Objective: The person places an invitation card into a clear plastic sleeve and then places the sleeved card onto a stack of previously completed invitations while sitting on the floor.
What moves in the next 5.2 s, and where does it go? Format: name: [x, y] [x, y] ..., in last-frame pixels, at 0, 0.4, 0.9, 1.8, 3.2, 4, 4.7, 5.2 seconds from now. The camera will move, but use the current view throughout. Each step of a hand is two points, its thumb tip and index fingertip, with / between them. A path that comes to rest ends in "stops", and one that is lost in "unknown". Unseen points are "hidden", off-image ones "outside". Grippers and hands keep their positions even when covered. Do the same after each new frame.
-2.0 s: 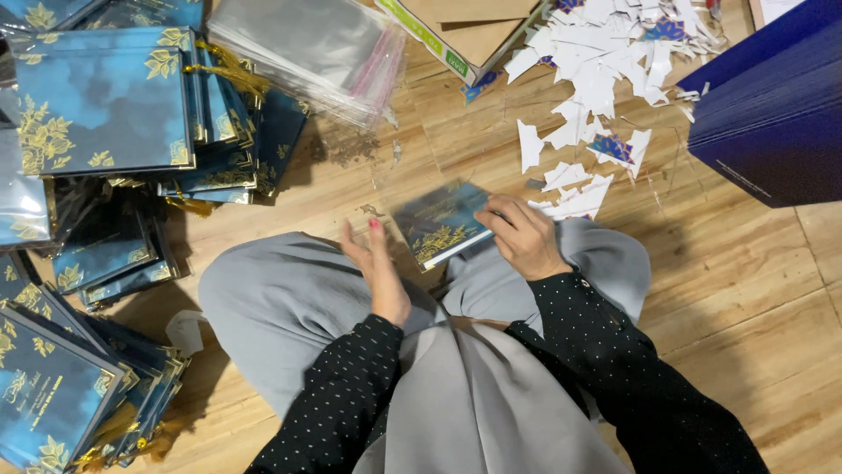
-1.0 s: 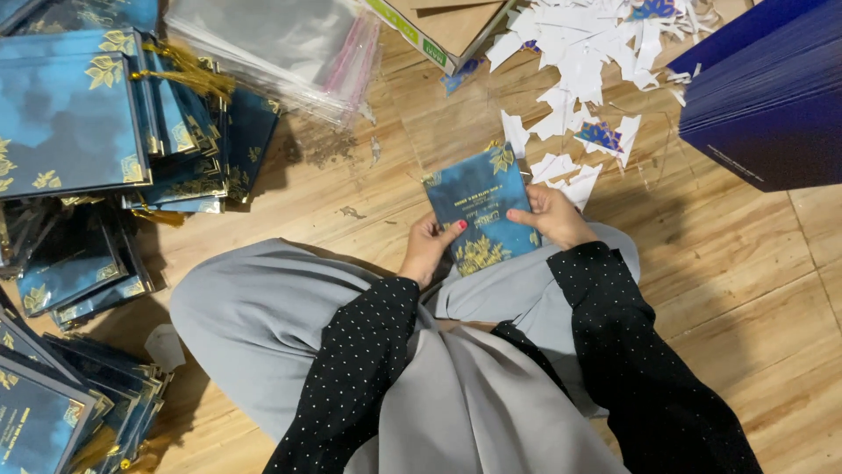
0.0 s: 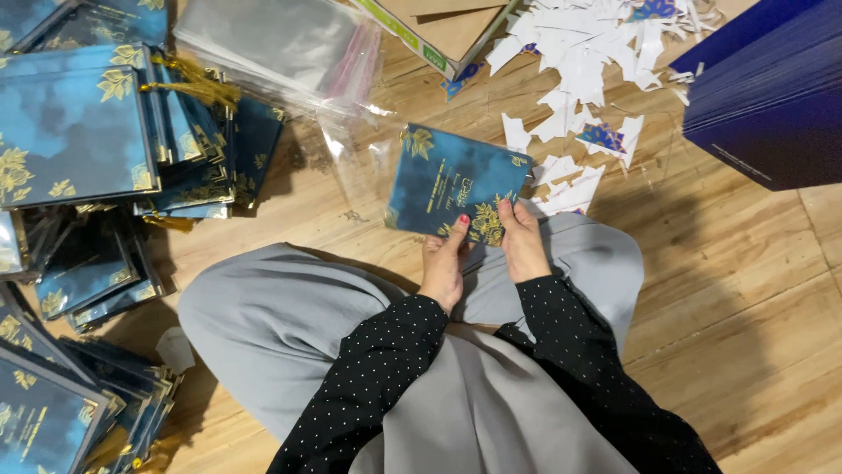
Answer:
blue and gold invitation card: [458, 186] [452, 228] [452, 234] [456, 244] [446, 254] [442, 174] [475, 223] [472, 227]
clear plastic sleeve: [395, 171] [417, 238] [432, 243] [442, 250] [439, 256] [433, 154] [474, 195] [467, 192]
left hand: [461, 224]/[454, 241] [437, 197]/[424, 165] [441, 209]/[444, 198] [450, 203]/[447, 198] [447, 229]/[453, 214] [421, 192]/[418, 181] [451, 226]/[441, 225] [453, 238]/[441, 243]
right hand: [500, 197]/[494, 194] [493, 209]/[485, 207] [487, 219]/[492, 213] [476, 226]/[483, 210] [469, 246]/[476, 231] [483, 216]/[488, 209] [497, 230]/[499, 217] [495, 238]/[499, 231]

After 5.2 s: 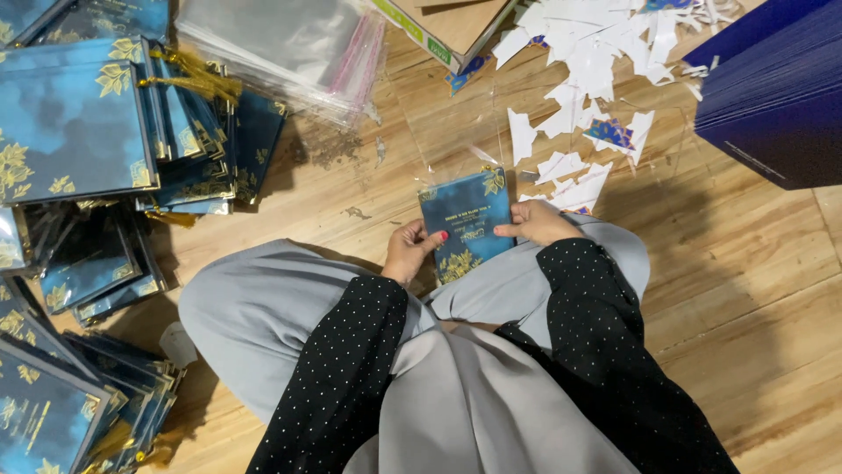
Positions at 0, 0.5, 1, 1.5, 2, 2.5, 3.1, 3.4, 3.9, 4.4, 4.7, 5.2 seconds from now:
blue and gold invitation card: [468, 224] [449, 203] [461, 214] [451, 231] [440, 237] [438, 246] [455, 249] [444, 250] [451, 252] [455, 238] [438, 214] [440, 184]
clear plastic sleeve: [463, 188] [436, 183] [457, 231] [451, 243] [439, 248] [440, 257] [453, 259] [445, 260] [450, 258] [453, 237] [436, 212] [437, 169]
left hand: [448, 236]/[436, 240] [412, 200]/[406, 210] [414, 192]/[425, 201] [415, 208]/[427, 216] [404, 220]/[412, 218] [412, 256]/[414, 256] [418, 272]/[416, 273] [424, 270]/[415, 257] [416, 246]/[410, 220] [409, 248]/[409, 244] [389, 211]/[387, 209] [401, 195]/[392, 185]
right hand: [492, 235]/[496, 228] [481, 213]/[475, 198] [485, 200]/[495, 191] [495, 199]/[477, 203] [468, 230]/[468, 228] [474, 241]/[479, 246] [479, 255]/[484, 255] [480, 250]/[486, 249] [485, 254]/[476, 211] [496, 226]/[500, 226] [488, 192]/[494, 194] [469, 169]/[475, 132]

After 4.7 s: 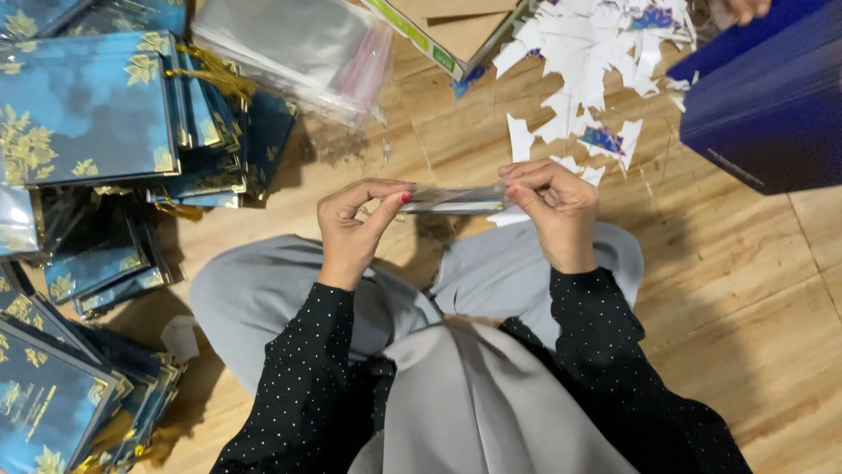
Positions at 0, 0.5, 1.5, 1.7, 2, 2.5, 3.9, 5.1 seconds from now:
blue and gold invitation card: [453, 205] [451, 186] [448, 153] [441, 68] [415, 126] [415, 145] stops
clear plastic sleeve: [453, 199] [451, 169] [449, 134] [442, 59] [419, 135] [421, 160] stops
left hand: [411, 196]/[409, 194] [415, 193]/[407, 183] [402, 115]/[397, 112] [383, 65]/[382, 57] [387, 188]/[387, 182] [393, 209]/[374, 228] [401, 236]/[369, 223] [389, 235]/[370, 222]
right hand: [500, 183]/[507, 185] [481, 167]/[487, 135] [499, 98]/[496, 100] [498, 48]/[508, 38] [475, 163]/[473, 162] [434, 220]/[429, 220] [409, 240]/[413, 246] [423, 256]/[426, 255]

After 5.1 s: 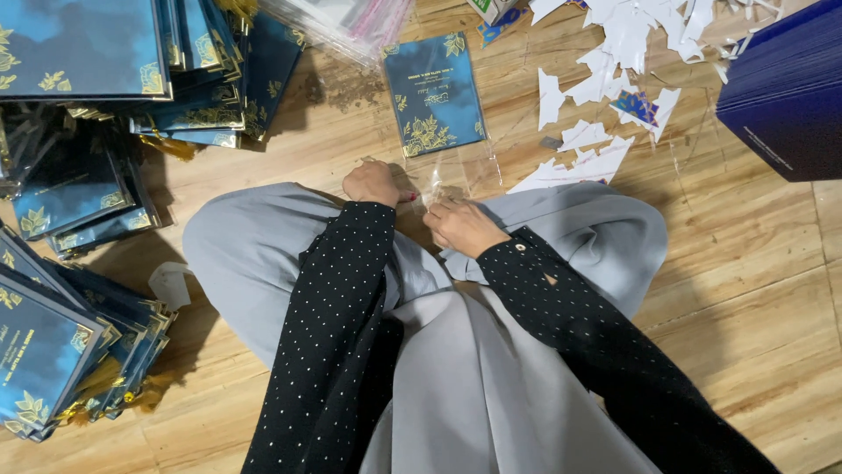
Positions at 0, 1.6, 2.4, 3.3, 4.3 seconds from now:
blue and gold invitation card: [434, 95] [434, 95] [449, 156] [471, 218] [460, 231]
clear plastic sleeve: [439, 113] [442, 119] [456, 166] [474, 207] [461, 213]
left hand: [395, 196]/[376, 179] [412, 183]/[399, 185] [393, 155]/[393, 165] [439, 187]/[438, 173] [408, 184]/[408, 195]
right hand: [434, 224]/[437, 223] [551, 160]/[536, 162] [529, 138]/[531, 149] [522, 164]/[513, 154] [515, 173]/[514, 178]

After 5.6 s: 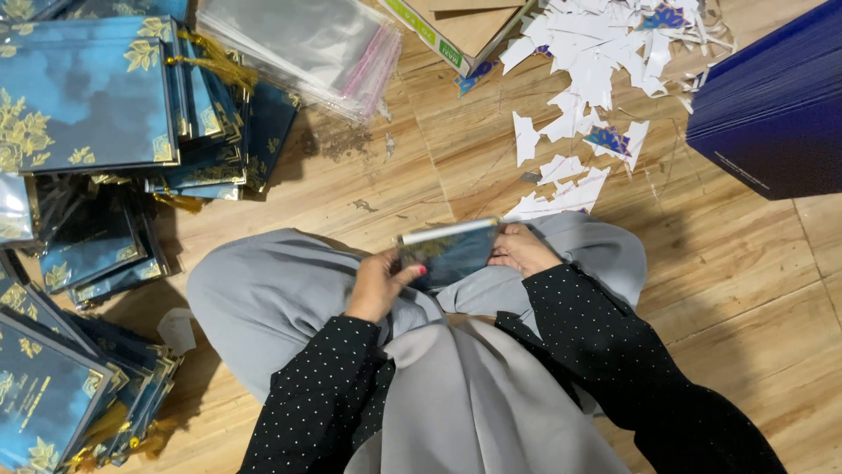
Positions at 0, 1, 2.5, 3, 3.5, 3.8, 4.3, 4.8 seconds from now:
blue and gold invitation card: [449, 253] [434, 216] outside outside outside outside hidden hidden
clear plastic sleeve: [449, 253] [434, 216] outside outside outside outside hidden hidden
blue and gold invitation card: [84, 104] [84, 104] [84, 104] [91, 102] [250, 140] [445, 179] [494, 169] [490, 160]
clear plastic sleeve: [300, 47] [300, 47] [300, 47] [300, 47] [300, 47] [300, 47] [300, 47] [303, 8]
left hand: [422, 269]/[412, 266] [383, 198]/[433, 206] outside [116, 178]/[79, 87] [246, 167]/[287, 149] [456, 215]/[479, 189] [361, 90]/[338, 52] [349, 73]/[336, 74]
right hand: [487, 241]/[485, 237] [472, 190]/[482, 211] [430, 245]/[426, 235] [431, 253]/[428, 242] [465, 204]/[431, 215] [498, 172]/[499, 172] [546, 156]/[545, 161] [530, 130]/[552, 147]

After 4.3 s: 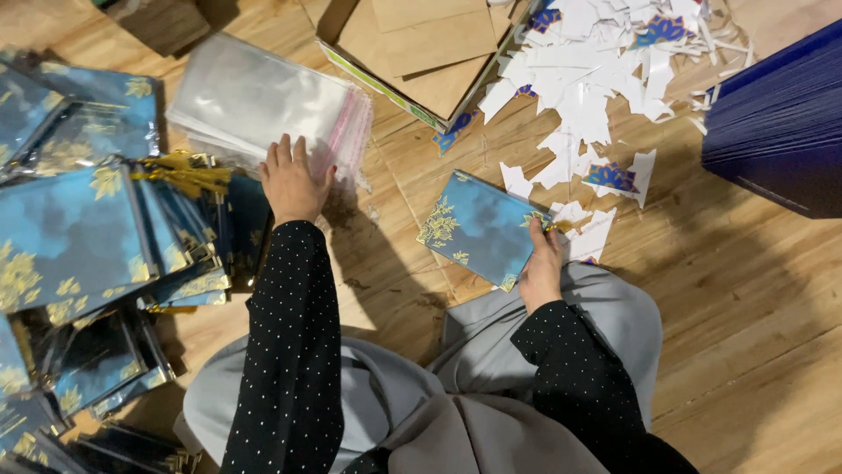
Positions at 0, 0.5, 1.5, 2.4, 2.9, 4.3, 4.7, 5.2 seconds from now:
blue and gold invitation card: [484, 230] [476, 230] [480, 229] [462, 210] stops
clear plastic sleeve: [270, 103] [258, 109] [213, 131] [353, 280] [344, 292] [379, 253] [400, 258] [398, 266]
left hand: [332, 175]/[301, 143] [317, 158]/[304, 164] [217, 154]/[234, 145] [415, 325]/[411, 327] [398, 311]/[415, 315] [366, 286]/[360, 288] [399, 297]/[401, 289] [401, 296]/[404, 291]
right hand: [535, 219]/[536, 220] [511, 207]/[539, 211] [520, 229]/[547, 222] [399, 353]/[404, 320] [398, 355]/[404, 310] [441, 276]/[445, 272] [449, 286]/[449, 277] [442, 295]/[454, 299]

